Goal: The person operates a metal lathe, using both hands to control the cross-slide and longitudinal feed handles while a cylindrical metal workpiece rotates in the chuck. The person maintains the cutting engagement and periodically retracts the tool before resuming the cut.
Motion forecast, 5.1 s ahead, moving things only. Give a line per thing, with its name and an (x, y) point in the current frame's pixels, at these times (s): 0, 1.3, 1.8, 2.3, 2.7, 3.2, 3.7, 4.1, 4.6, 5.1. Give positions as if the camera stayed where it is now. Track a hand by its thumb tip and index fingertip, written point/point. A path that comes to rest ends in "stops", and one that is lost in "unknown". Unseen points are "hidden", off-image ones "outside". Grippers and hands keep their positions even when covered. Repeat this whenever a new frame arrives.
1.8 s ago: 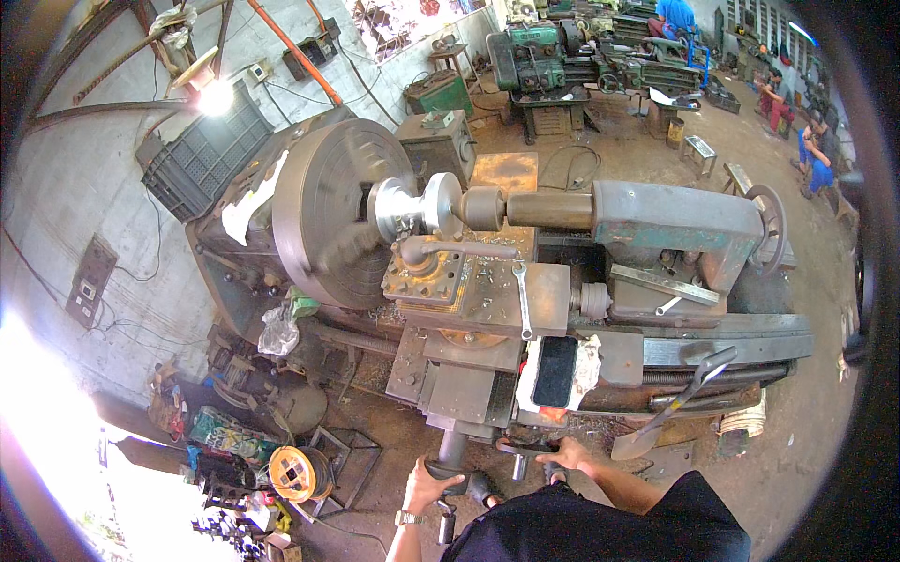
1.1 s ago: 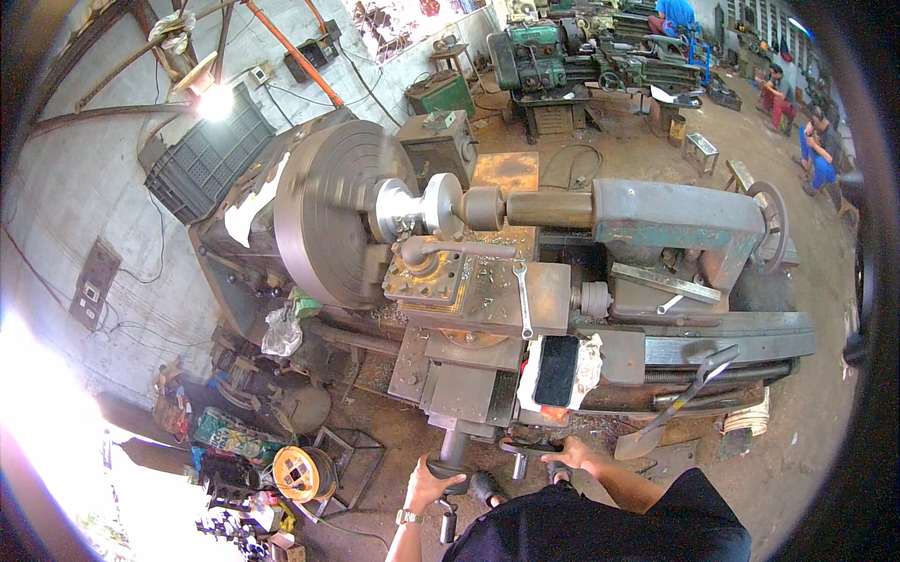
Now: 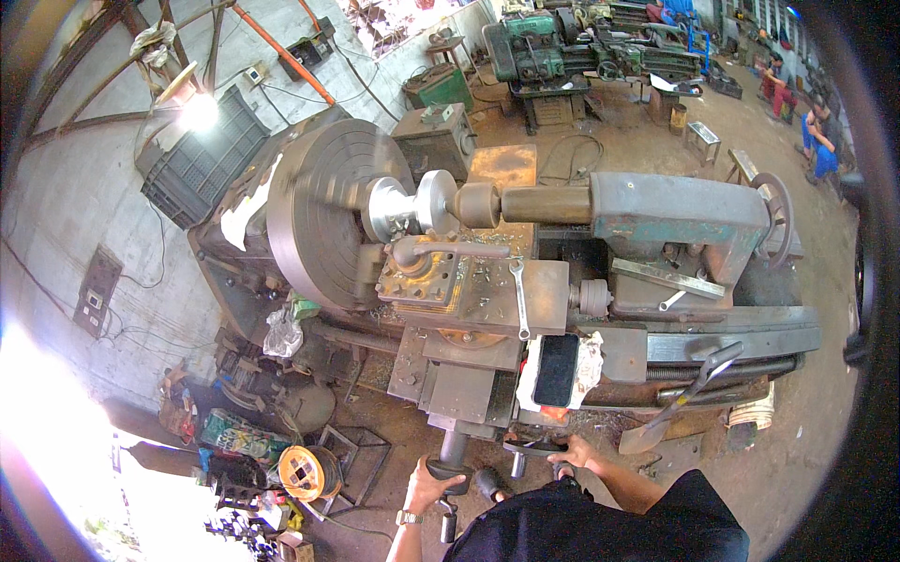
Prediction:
small cross-slide handwheel: (449, 472) (450, 472) (457, 464) (463, 468) (469, 468) (460, 472) stops
left hand: (465, 480)/(424, 458) (468, 478)/(428, 456) (475, 475)/(434, 455) (481, 475)/(442, 455) (486, 476)/(442, 453) (478, 477)/(435, 452) stops
right hand: (549, 460)/(552, 448) (554, 460)/(553, 444) (546, 453)/(560, 441) (526, 449)/(557, 444) (525, 450)/(552, 432) (538, 449)/(556, 439) stops

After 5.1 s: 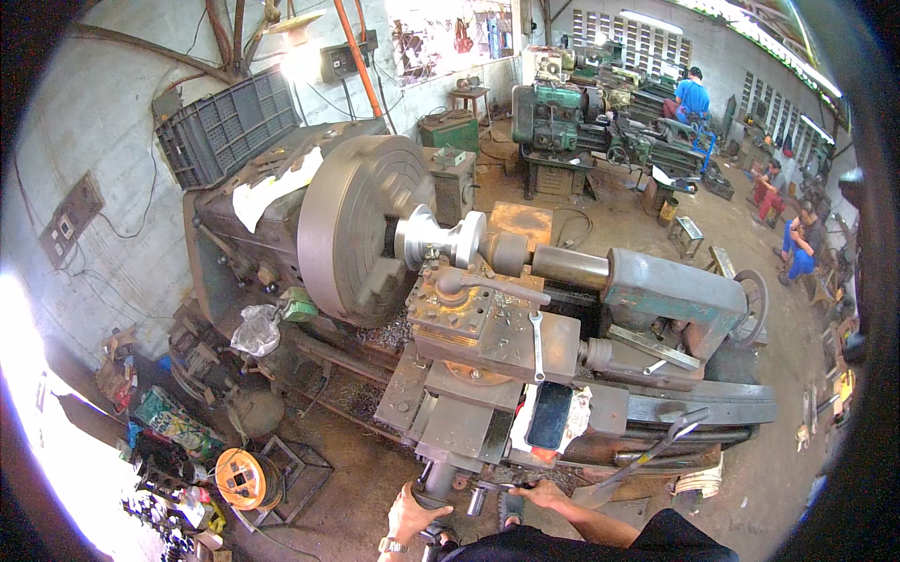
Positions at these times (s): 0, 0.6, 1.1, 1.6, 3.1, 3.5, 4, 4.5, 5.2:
right hand: (511, 491)/(534, 498) (512, 495)/(530, 496) (515, 494)/(525, 493) (517, 494)/(523, 491) (523, 495)/(526, 489) (525, 495)/(525, 491) (526, 497)/(526, 490) (526, 496)/(525, 488) (500, 490)/(519, 488)

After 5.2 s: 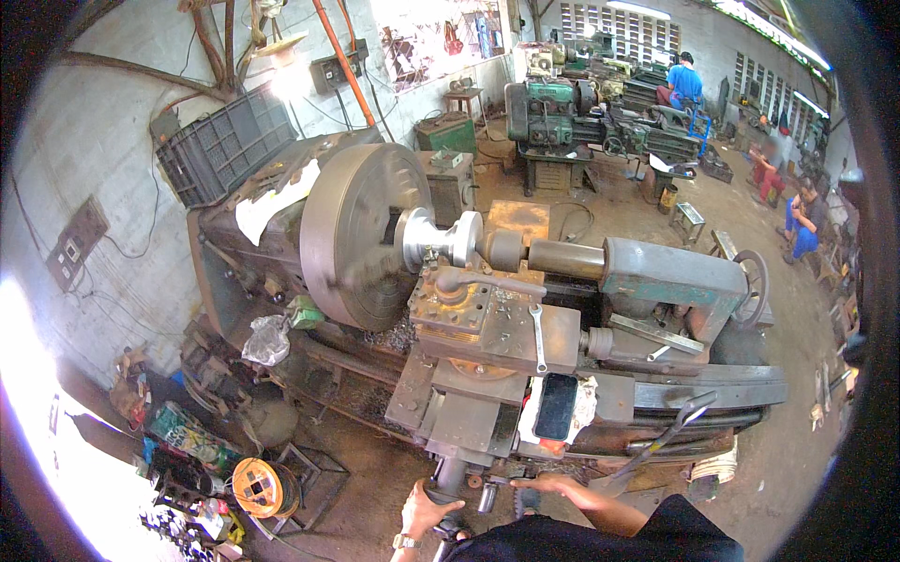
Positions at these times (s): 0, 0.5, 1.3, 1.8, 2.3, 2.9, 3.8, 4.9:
right hand: (512, 484)/(531, 482) (516, 484)/(540, 480) (520, 485)/(540, 480) (523, 485)/(541, 488) (524, 485)/(541, 488) (527, 486)/(540, 490) (530, 488)/(537, 485) (534, 489)/(537, 484)

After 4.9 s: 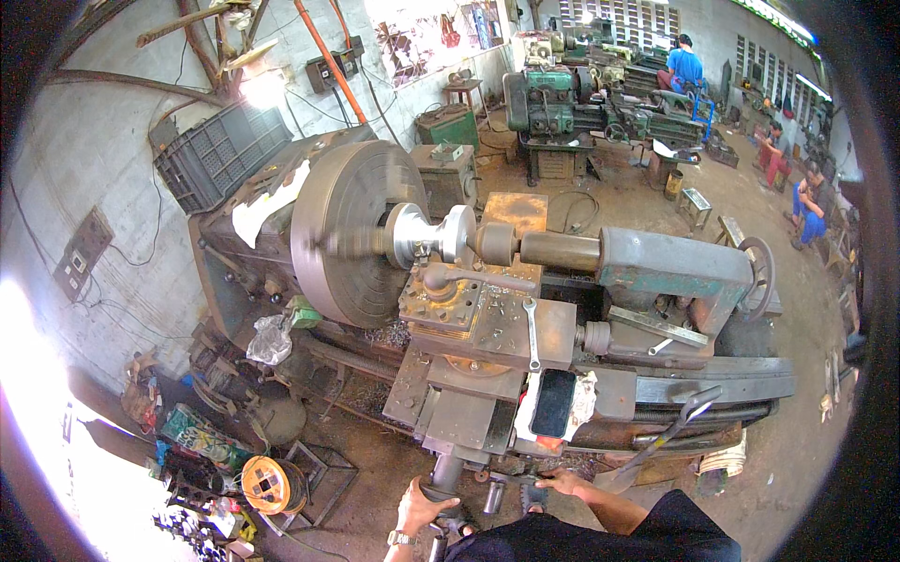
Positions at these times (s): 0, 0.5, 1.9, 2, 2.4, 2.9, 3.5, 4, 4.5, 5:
right hand: (536, 485)/(539, 480) (527, 489)/(534, 477) (503, 487)/(515, 484) (502, 488)/(519, 485) (508, 488)/(516, 479) (515, 487)/(524, 485) (514, 487)/(529, 489) (518, 488)/(526, 483) stops

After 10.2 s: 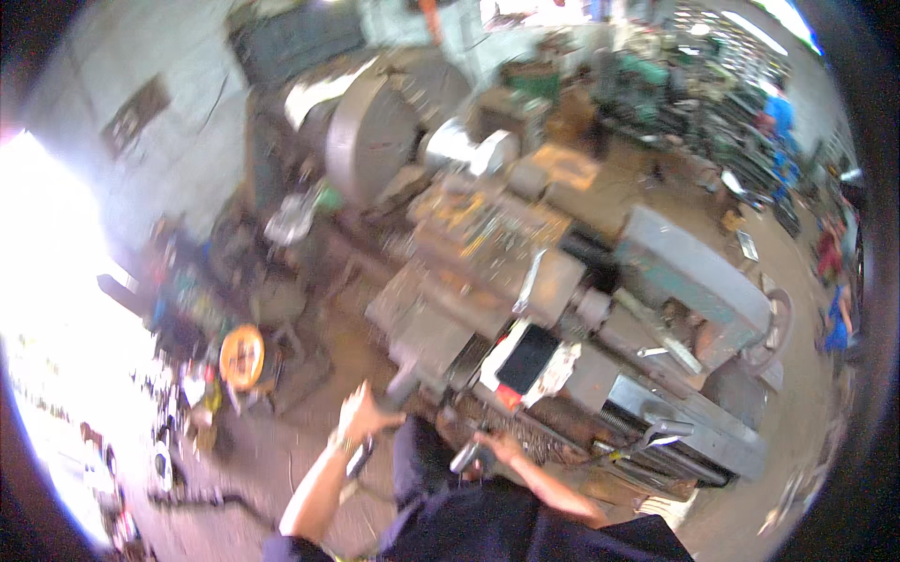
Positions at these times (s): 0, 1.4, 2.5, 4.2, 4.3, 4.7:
right hand: (477, 437)/(482, 439) (481, 443)/(488, 441) (459, 428)/(479, 439) (467, 435)/(484, 448) stops

